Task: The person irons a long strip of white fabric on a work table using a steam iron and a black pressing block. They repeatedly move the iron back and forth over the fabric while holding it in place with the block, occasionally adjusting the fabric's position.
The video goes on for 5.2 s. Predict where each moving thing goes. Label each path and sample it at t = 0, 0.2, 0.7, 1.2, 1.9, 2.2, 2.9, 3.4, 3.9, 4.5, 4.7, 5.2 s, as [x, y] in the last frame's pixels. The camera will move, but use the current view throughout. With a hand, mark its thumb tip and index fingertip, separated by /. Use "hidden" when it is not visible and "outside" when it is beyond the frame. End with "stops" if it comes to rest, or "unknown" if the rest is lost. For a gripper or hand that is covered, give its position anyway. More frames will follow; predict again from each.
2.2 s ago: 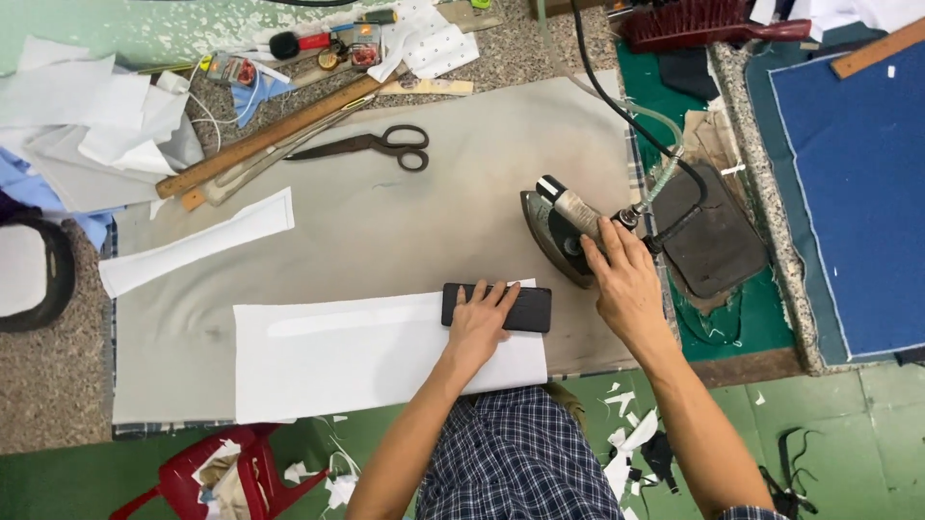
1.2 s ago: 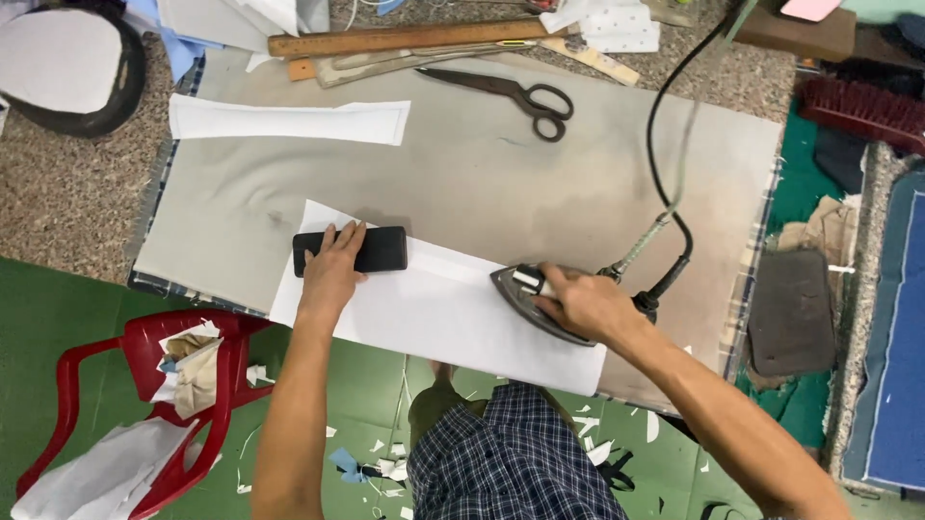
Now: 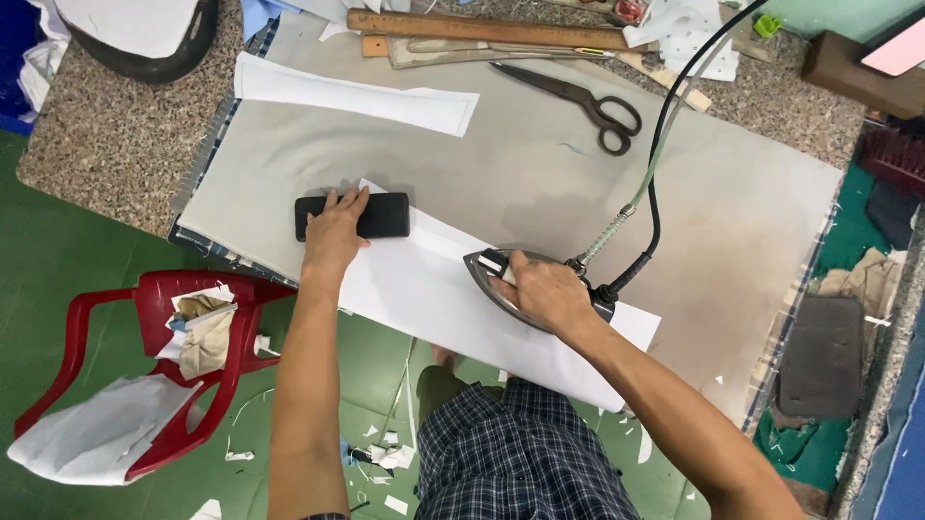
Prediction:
steam iron: [532, 287] [562, 304] [604, 327] [605, 324] [587, 317] [528, 288] [460, 255] [471, 256] [470, 259] [426, 238] [415, 232] [389, 219]
black pressing block: [353, 217] [353, 218] [356, 219] [356, 219] [356, 219] [354, 216] [292, 192] [336, 304] [579, 344] [538, 295] [529, 290] [503, 276]
left hand: [364, 243]/[367, 191] [366, 243]/[367, 191] [513, 311]/[503, 269] [519, 317]/[509, 275] [452, 281]/[438, 243] [375, 236]/[361, 195] [317, 209]/[271, 186] [331, 304]/[316, 306] [605, 367]/[613, 327] [550, 317]/[568, 294] [540, 310]/[556, 289] [514, 300]/[532, 274]
right hand: [496, 284]/[520, 274] [523, 301]/[547, 290] [566, 320]/[586, 311] [570, 321]/[585, 299] [557, 316]/[573, 290] [498, 287]/[514, 263] [433, 253]/[454, 230] [442, 249]/[449, 222] [430, 250]/[459, 240] [390, 237]/[415, 219] [379, 232]/[404, 213] [354, 217]/[380, 199]

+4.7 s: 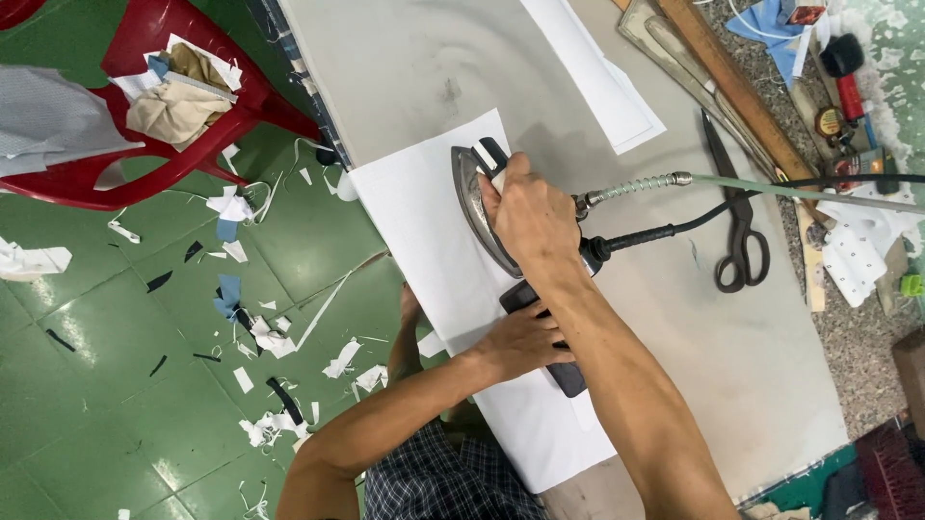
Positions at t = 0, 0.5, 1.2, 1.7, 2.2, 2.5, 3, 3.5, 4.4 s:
steam iron: [512, 212] [499, 179] [485, 149] [483, 147] [468, 119] [491, 94] [600, 292] [563, 341] [595, 414]
black pressing block: [548, 338] [541, 311] [542, 305] [543, 305] [540, 312] [531, 298] [458, 160] [476, 177] [489, 194]
left hand: [543, 363]/[573, 357] [533, 340]/[569, 331] [535, 348]/[583, 317] [533, 346]/[584, 319] [535, 344]/[568, 328] [529, 327]/[567, 316] [443, 193]/[496, 162] [457, 206]/[517, 185] [467, 224]/[525, 196]
right hand: [481, 183]/[516, 183] [469, 147]/[506, 150] [455, 116]/[493, 120] [456, 111]/[492, 113] [440, 82]/[475, 89] [458, 68]/[497, 68] [573, 276]/[609, 259] [527, 319]/[555, 322] [589, 473]/[603, 443]

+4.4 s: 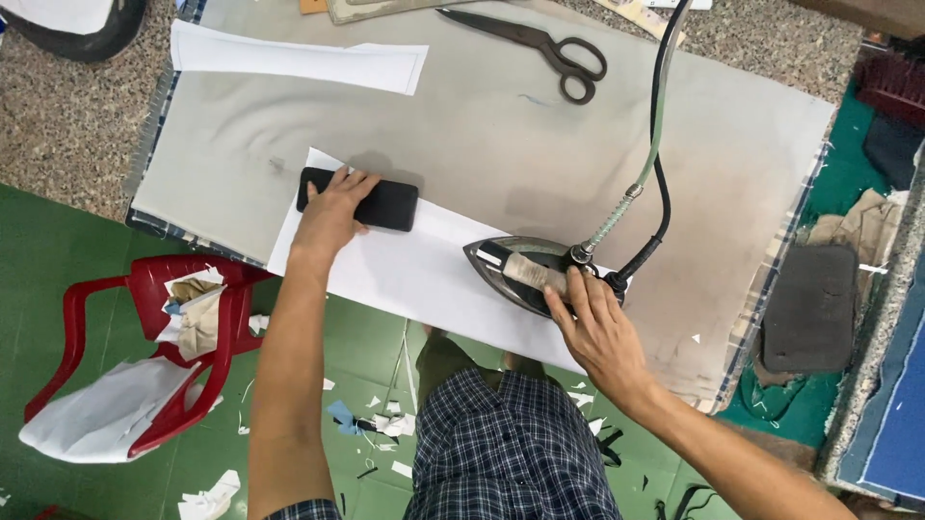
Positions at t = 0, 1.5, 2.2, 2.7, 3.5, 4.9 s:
steam iron: [535, 274] [327, 190] [322, 194] [327, 194] stops
black pressing block: [357, 199] [221, 167] [219, 168] [231, 168] stops
left hand: [362, 231]/[379, 178] [250, 178]/[208, 145] [250, 180]/[207, 147] [262, 182]/[216, 148] stops
right hand: [572, 319]/[552, 289] [297, 186]/[324, 163] stops

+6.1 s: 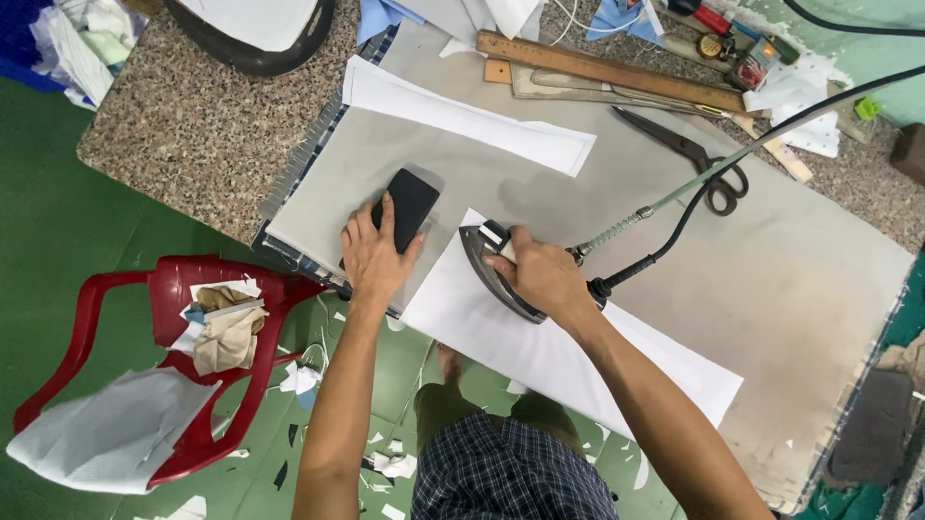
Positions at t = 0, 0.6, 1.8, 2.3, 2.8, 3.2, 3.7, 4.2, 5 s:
steam iron: [522, 270] [600, 322] [693, 373] [692, 373] [688, 373] [670, 364] [653, 355] [589, 311] [618, 328]
black pressing block: [396, 217] [453, 256] [528, 277] [537, 283] [509, 261] [498, 257] [465, 255] [453, 245] [481, 258]
left hand: [421, 236]/[387, 196] [464, 279]/[479, 235] [518, 293]/[552, 265] [528, 311]/[560, 266] [535, 289]/[515, 247] [507, 289]/[511, 246] [458, 283]/[483, 234] [445, 276]/[468, 226] [470, 279]/[499, 240]
right hand: [491, 260]/[514, 242] [568, 314]/[585, 306] [656, 366]/[672, 355] [656, 368]/[672, 357] [653, 365]/[665, 330] [700, 408]/[694, 373] [635, 354]/[639, 319] [566, 308]/[569, 276] [591, 325]/[615, 314]

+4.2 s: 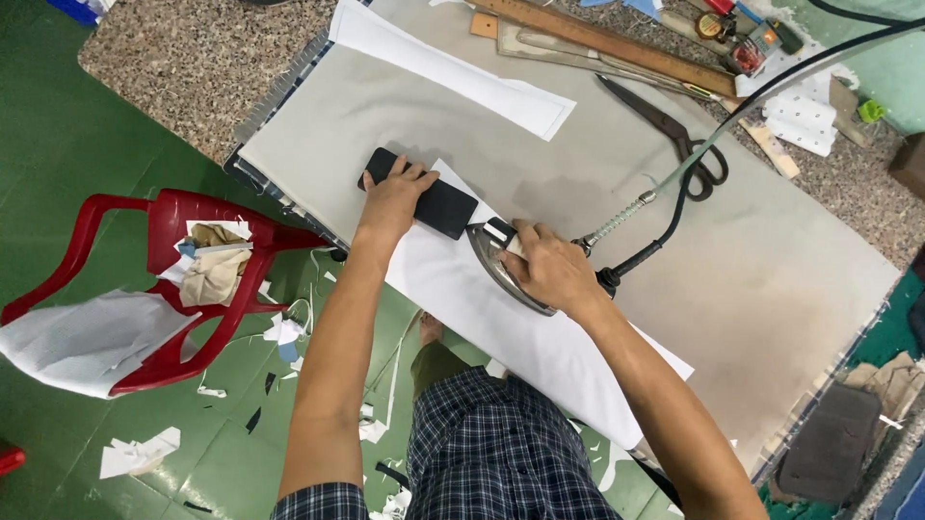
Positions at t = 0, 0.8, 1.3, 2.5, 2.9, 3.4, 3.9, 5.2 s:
steam iron: [529, 264] [559, 287] [663, 358] [687, 378] [688, 380] [687, 380] [688, 381] [669, 380]
black pressing block: [418, 194] [442, 208] [516, 260] [500, 256] [503, 257] [503, 257] [503, 257] [589, 318]
left hand: [406, 223]/[435, 177] [429, 228]/[463, 193] [498, 284]/[534, 246] [483, 266]/[518, 238] [485, 267]/[520, 241] [487, 266]/[519, 243] [486, 270]/[520, 240] [568, 334]/[605, 323]
right hand: [505, 257]/[516, 228] [531, 280]/[558, 274] [632, 350]/[652, 347] [649, 375]/[665, 361] [648, 378]/[666, 361] [646, 377]/[666, 363] [648, 377]/[667, 362] [689, 350]/[689, 378]

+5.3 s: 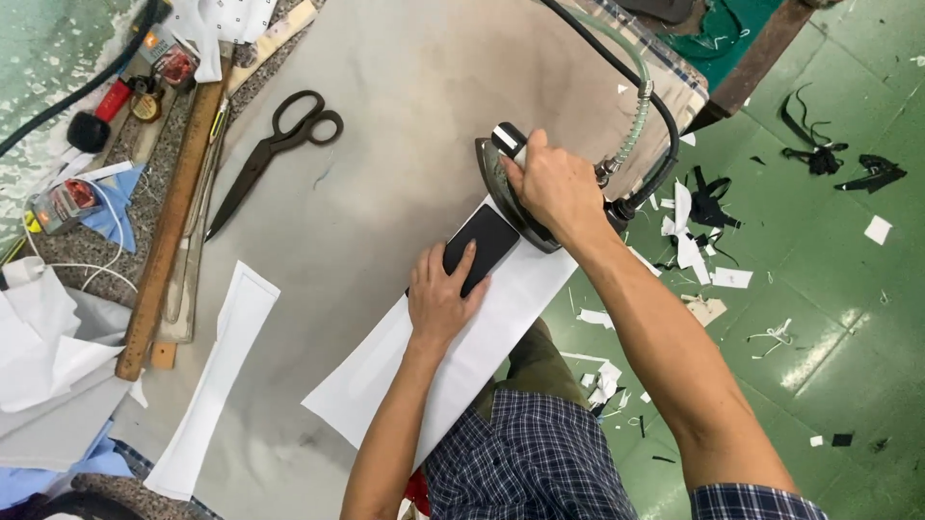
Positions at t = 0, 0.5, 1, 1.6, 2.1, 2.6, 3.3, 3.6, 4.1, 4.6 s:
steam iron: [533, 191] [532, 188] [534, 189] [573, 109] [577, 32] [579, 48] [449, 285] [389, 356] [365, 388] [479, 279]
black pressing block: [468, 256] [470, 255] [469, 256] [509, 215] [565, 169] [501, 230] [347, 434] [336, 472] [333, 478] [385, 394]
left hand: [487, 278]/[474, 244] [488, 277]/[475, 243] [490, 280]/[475, 243] [533, 232]/[527, 194] [597, 179]/[580, 144] [535, 242]/[518, 204] [374, 415]/[335, 438] [359, 448]/[328, 481] [355, 450]/[324, 484] [415, 379]/[371, 379]
right hand: [502, 167]/[536, 163] [505, 162]/[536, 161] [504, 163]/[536, 161] [536, 106]/[567, 86] [630, 68]/[610, 23] [571, 41]/outside [440, 317]/[420, 288] [380, 384]/[374, 351] [355, 418]/[344, 383] [468, 319]/[464, 283]

